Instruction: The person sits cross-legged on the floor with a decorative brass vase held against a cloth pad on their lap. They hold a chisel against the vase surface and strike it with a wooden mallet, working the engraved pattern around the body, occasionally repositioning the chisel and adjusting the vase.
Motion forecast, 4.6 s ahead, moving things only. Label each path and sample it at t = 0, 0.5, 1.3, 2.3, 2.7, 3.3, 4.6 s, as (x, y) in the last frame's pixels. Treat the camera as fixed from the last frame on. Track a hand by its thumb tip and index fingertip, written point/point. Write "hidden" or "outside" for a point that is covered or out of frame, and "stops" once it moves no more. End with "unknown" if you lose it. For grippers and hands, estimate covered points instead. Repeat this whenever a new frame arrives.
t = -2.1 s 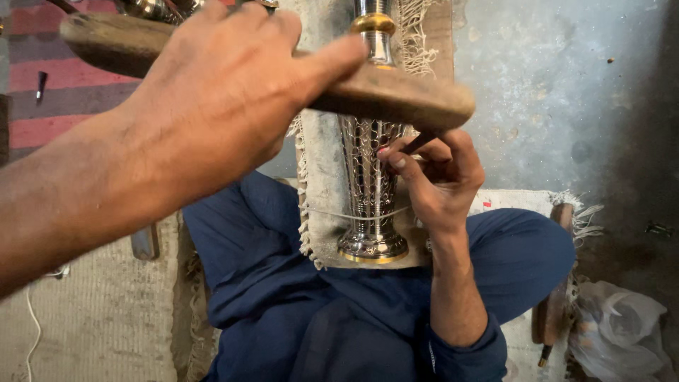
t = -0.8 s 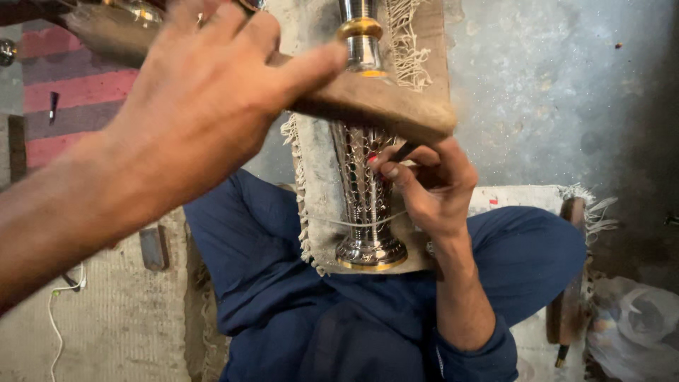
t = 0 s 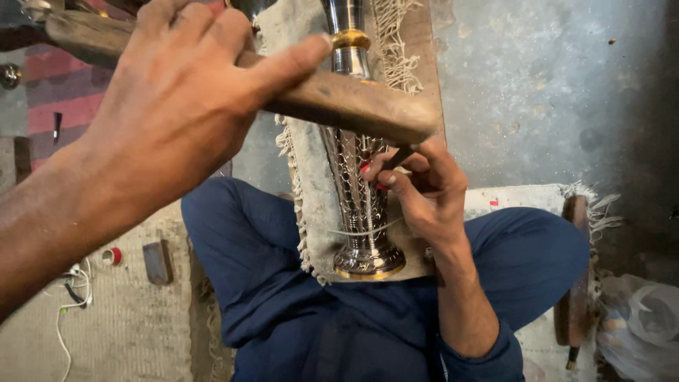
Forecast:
wooden mallet stick: (249, 80) (287, 72) (248, 126) (250, 91) (241, 94) (265, 93) (248, 81)
small dark metal chisel: (395, 161) (397, 155) (407, 165) (404, 174) stops
left hand: (248, 77)/(315, 42) (266, 120)/(312, 11) (293, 173)/(278, 128) (280, 101)/(331, 58) (273, 97)/(328, 59) (263, 111)/(326, 52) (262, 85)/(321, 50)
right hand: (387, 173)/(394, 144) (386, 164)/(397, 133) (395, 175)/(418, 134) (391, 178)/(426, 146) (390, 179)/(424, 148) (387, 181)/(415, 151) (390, 182)/(415, 149)

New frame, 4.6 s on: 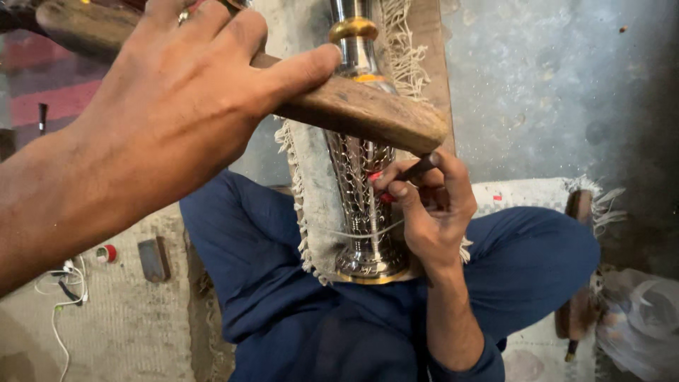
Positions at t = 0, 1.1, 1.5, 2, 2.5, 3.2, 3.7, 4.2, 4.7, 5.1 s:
wooden mallet stick: (249, 80) (243, 141) (258, 216) (243, 229) (241, 230) (256, 146) (281, 108) (279, 107) (219, 106) (249, 105)
small dark metal chisel: (412, 173) (460, 175) (517, 105) (520, 187) (458, 169) (398, 160) (395, 164) (395, 166) (397, 169) (408, 157)
engraved brass vase: (365, 149) (365, 149) (365, 149) (378, 133) (348, 142) stops
left hand: (263, 81)/(328, 43) (226, 189)/(238, 123) (269, 233)/(267, 186) (401, 282)/(406, 273) (297, 241)/(292, 221) (274, 192)/(266, 146) (220, 132)/(234, 62) (215, 127)/(214, 54) (203, 107)/(219, 68) (200, 112)/(208, 59)
right hand: (397, 181)/(424, 147) (436, 171)/(446, 162) (491, 92)/(504, 91) (509, 192)/(509, 178) (441, 177)/(473, 148) (382, 160)/(408, 130) (384, 163)/(406, 147) (384, 164)/(399, 147) (385, 165)/(401, 142) (396, 159)/(423, 141)

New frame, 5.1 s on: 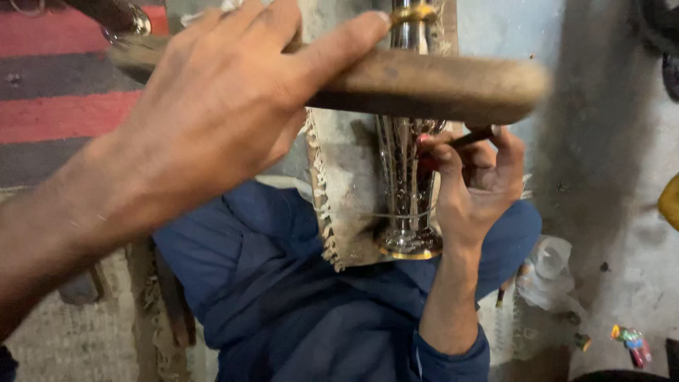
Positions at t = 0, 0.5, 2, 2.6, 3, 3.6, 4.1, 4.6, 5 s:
wooden mallet stick: (329, 76) (321, 53) (404, 48) (307, 108) (344, 94) (326, 95) (347, 90) (309, 92) (311, 92)
small dark metal chisel: (462, 141) (454, 145) (454, 143) (445, 147) (444, 151) (452, 145) (449, 147) stops
left hand: (306, 77)/(378, 16) (335, 46)/(404, 15) (331, 68)/(381, 25) (327, 164)/(318, 106) (287, 99)/(342, 58) (287, 129)/(315, 57) (301, 78)/(347, 51) (297, 83)/(338, 55) (295, 82)/(344, 52)
right hand: (445, 143)/(481, 127) (441, 144)/(480, 122) (441, 144)/(466, 130) (434, 156)/(455, 130) (428, 156)/(454, 138) (435, 144)/(466, 125) (433, 150)/(472, 138) (434, 148)/(467, 133) (433, 148)/(457, 144)

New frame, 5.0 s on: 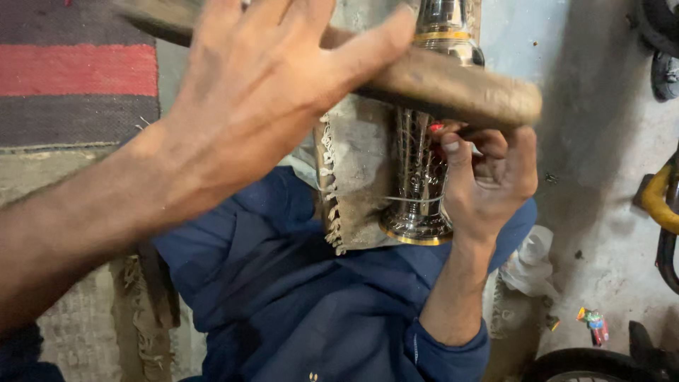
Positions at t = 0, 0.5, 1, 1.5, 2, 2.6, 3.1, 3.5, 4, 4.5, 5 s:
wooden mallet stick: (334, 58) (349, 48) (404, 34) (314, 78) (332, 106) (319, 103) (342, 86) (381, 71) (354, 83) (364, 83) (337, 75)
small dark metal chisel: (467, 133) (468, 131) (469, 133) (487, 140) (463, 131) (466, 155) (466, 130) (462, 134) (460, 135) (463, 135) (457, 135)
left hand: (324, 43)/(392, 9) (317, 39)/(383, 13) (326, 61)/(366, 3) (339, 149)/(327, 101) (299, 151)/(308, 92) (290, 101)/(349, 62) (299, 123)/(330, 48) (313, 94)/(347, 31) (292, 82)/(361, 37) (301, 80)/(367, 37) (312, 63)/(381, 28)
right hand: (452, 131)/(479, 128) (452, 135)/(480, 125) (449, 129)/(481, 114) (471, 144)/(503, 126) (449, 137)/(470, 114) (439, 143)/(451, 124) (452, 137)/(484, 114) (447, 141)/(478, 118) (449, 135)/(473, 117) (452, 139)/(472, 119) (448, 137)/(464, 121)

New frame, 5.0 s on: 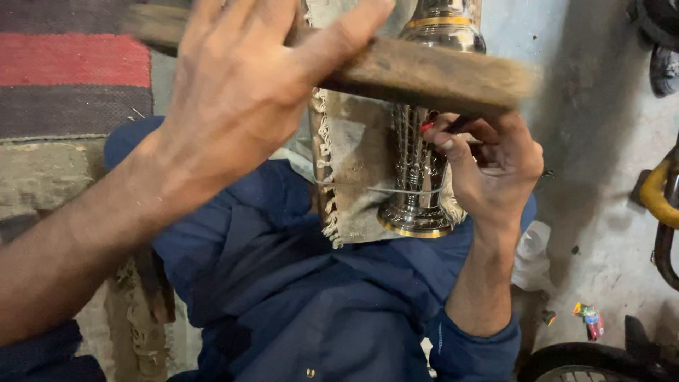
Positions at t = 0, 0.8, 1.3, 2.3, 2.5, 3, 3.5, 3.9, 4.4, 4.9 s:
wooden mallet stick: (334, 58) (308, 73) (343, 69) (337, 71) (336, 67) (367, 50) (321, 70) (332, 73) (237, 137) (309, 107)
small dark metal chisel: (457, 125) (468, 128) (456, 129) (453, 134) (454, 133) (453, 135) (456, 129) (435, 135) (477, 130) (445, 123)
left hand: (307, 46)/(380, 7) (319, 115)/(322, 41) (301, 118)/(321, 37) (314, 53)/(376, 19) (307, 53)/(377, 11) (305, 62)/(381, 25) (334, 116)/(347, 26) (296, 102)/(337, 40) (322, 174)/(306, 110) (316, 167)/(308, 119)
right hand: (448, 127)/(464, 110) (455, 131)/(473, 109) (443, 132)/(465, 108) (445, 139)/(461, 119) (444, 138)/(458, 120) (444, 140)/(457, 114) (447, 138)/(458, 113) (430, 152)/(432, 119) (460, 140)/(480, 100) (440, 136)/(445, 104)

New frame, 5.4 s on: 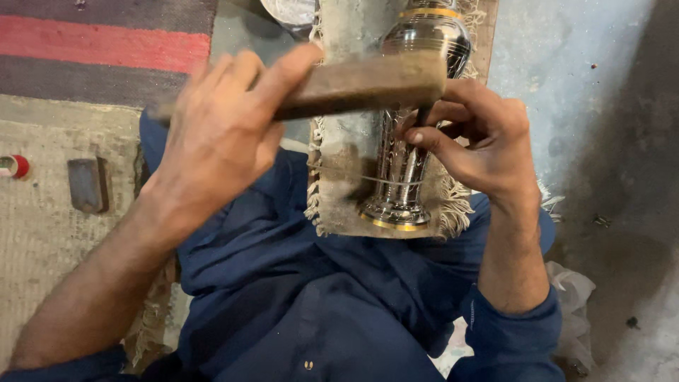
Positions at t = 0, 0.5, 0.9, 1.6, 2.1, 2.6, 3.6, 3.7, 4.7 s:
wooden mallet stick: (302, 95) (305, 68) (306, 66) (295, 89) (284, 70) (277, 102) (302, 83) (320, 75) (340, 54)
small dark metal chisel: (420, 121) (420, 118) (420, 118) (423, 122) (424, 116) (414, 121) (436, 120) stops
left hand: (271, 119)/(312, 51) (262, 92)/(309, 39) (264, 94)/(314, 41) (261, 98)/(317, 41) (319, 114)/(309, 45) (250, 115)/(283, 59) (278, 128)/(293, 54) (292, 116)/(314, 35) (295, 98)/(341, 13)
right hand: (415, 131)/(421, 91) (413, 128)/(419, 89) (414, 131)/(422, 96) (417, 136)/(418, 91) (417, 133)/(423, 88) (419, 138)/(414, 106) (425, 133)/(438, 99) stops

